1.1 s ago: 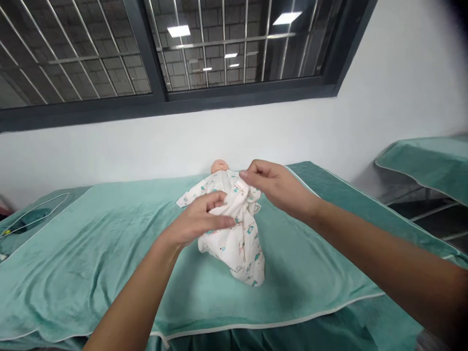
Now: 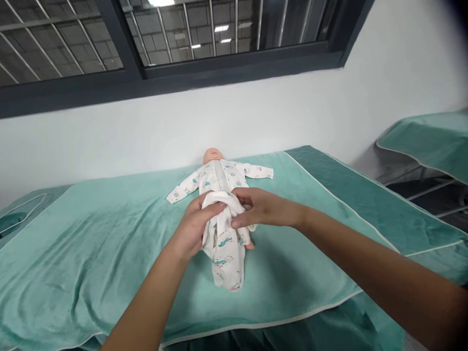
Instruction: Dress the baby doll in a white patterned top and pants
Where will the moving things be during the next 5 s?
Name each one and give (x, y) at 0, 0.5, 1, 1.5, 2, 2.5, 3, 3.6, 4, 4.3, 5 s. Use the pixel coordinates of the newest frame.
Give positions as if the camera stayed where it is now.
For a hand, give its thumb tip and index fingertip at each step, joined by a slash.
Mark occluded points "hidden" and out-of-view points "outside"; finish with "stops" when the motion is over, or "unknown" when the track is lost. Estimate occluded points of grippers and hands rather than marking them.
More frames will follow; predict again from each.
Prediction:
white patterned baby pants: (225, 237) (228, 242) (242, 242) (241, 258) (244, 261) (251, 241) (240, 216) (248, 208) (242, 205) (237, 206) (234, 208)
left hand: (228, 205)/(229, 198) (226, 209)/(228, 199) (232, 227)/(235, 214) (243, 229)/(239, 231) (247, 238)/(243, 241) (252, 232)/(249, 223) (228, 195)/(232, 191) (239, 186)/(243, 180) (234, 183)/(239, 177) (232, 186)/(230, 182) (232, 183)/(227, 182)
right hand: (230, 228)/(229, 215) (227, 200)/(222, 205) (236, 195)/(224, 199) (248, 240)/(246, 239) (253, 238)/(248, 241) (257, 211)/(259, 216) (246, 198)/(247, 200) (255, 192)/(249, 191) (251, 192)/(250, 195) (248, 188)/(247, 188) (226, 199)/(228, 200)

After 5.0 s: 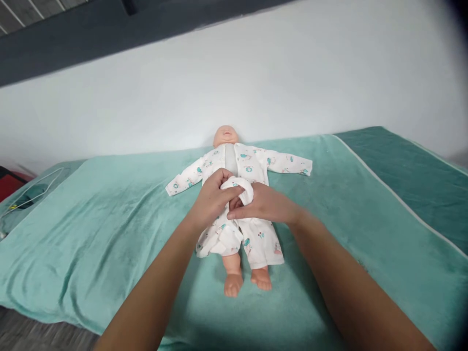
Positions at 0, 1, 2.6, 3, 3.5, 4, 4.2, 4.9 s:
white patterned baby pants: (240, 228) (247, 230) (257, 272) (249, 273) stops
right hand: (229, 213)/(233, 212) (242, 193)/(237, 188) (243, 245)/(239, 244) (238, 246)/(240, 244) (242, 245)/(238, 247) (240, 245)/(237, 247) (241, 246)/(235, 247) (242, 248)/(239, 250)

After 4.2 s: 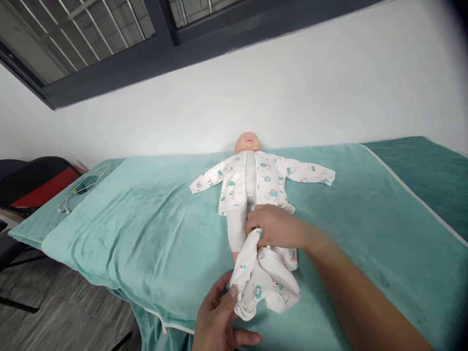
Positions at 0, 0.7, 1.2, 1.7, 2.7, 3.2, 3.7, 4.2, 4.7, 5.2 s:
white patterned baby pants: (265, 268) (263, 267) (264, 267) (259, 258) (248, 254) (248, 255) (244, 243) (246, 243) (248, 241) (244, 232)
left hand: (238, 282)/(236, 273) (240, 268)/(243, 277) (245, 280)/(249, 260) (235, 244)/(240, 247) (220, 223)/(217, 220) (223, 244)/(224, 253) (218, 219)/(221, 225) (226, 253)/(229, 247) (222, 240)/(224, 243) (219, 229)/(222, 227)
right hand: (255, 241)/(250, 242) (256, 244)/(253, 245) (255, 240)/(255, 245) (255, 231)/(249, 231) (246, 237)/(245, 230) (249, 238)/(245, 232) (244, 224)/(240, 220) (250, 215)/(245, 210) (248, 232)/(253, 231) (245, 213)/(245, 212)

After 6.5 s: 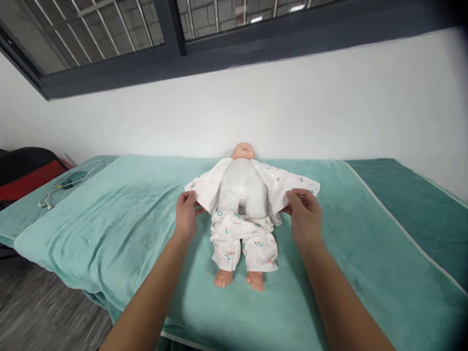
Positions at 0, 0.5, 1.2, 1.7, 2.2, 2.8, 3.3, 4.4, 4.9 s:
left hand: (196, 192)/(196, 195) (179, 201)/(180, 205) (190, 206)/(189, 204) (207, 217)/(215, 212) (211, 220)/(213, 220) (210, 219)/(209, 222) (209, 217)/(209, 220) (210, 215)/(209, 218) (211, 214)/(214, 213)
right hand: (287, 193)/(289, 196) (330, 210)/(330, 212) (315, 211)/(314, 208) (272, 224)/(266, 224) (272, 223)/(268, 223) (273, 218)/(272, 220) (270, 224)/(266, 221) (269, 204)/(266, 203) (266, 214)/(263, 204)

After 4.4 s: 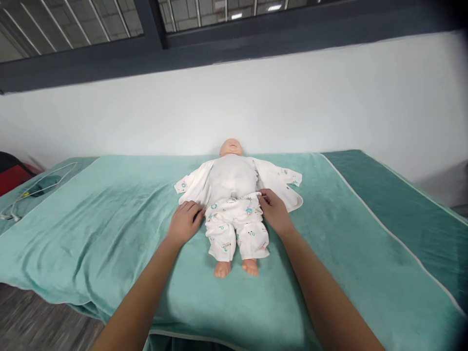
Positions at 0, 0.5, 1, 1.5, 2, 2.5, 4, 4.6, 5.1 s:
white patterned baby pants: (236, 224) (236, 224) (236, 225) (236, 226) (236, 226) (235, 220) (238, 209) stops
left hand: (203, 211)/(202, 214) (204, 209)/(207, 208) (209, 215)/(207, 215) (212, 217)/(210, 214) (210, 216)/(211, 214) (205, 193)/(202, 196) (210, 170)/(208, 171) (211, 165)/(211, 169) (214, 170)/(212, 173)
right hand: (258, 195)/(256, 195) (256, 205)/(253, 196) (256, 201)/(249, 196) (256, 200)/(249, 197) (256, 202)/(249, 196) (257, 199)/(250, 196) (249, 167)/(253, 171) (242, 162)/(248, 165) (245, 164)/(250, 169)

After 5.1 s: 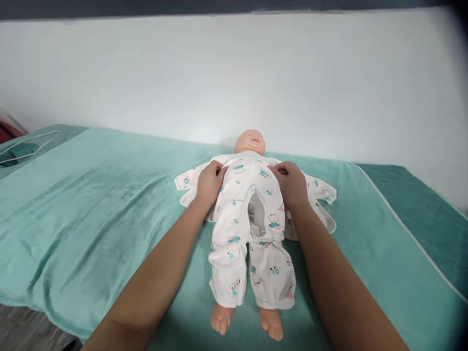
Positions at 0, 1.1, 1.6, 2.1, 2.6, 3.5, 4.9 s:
white patterned baby pants: (250, 222) (248, 225) (250, 226) (251, 224) (251, 234) (253, 233) (247, 231)
left hand: (226, 168)/(224, 172) (224, 182)/(226, 181) (229, 179)/(236, 180) (226, 187)/(237, 179) (232, 186)/(236, 178) (233, 187)/(235, 176) (220, 171)/(228, 179)

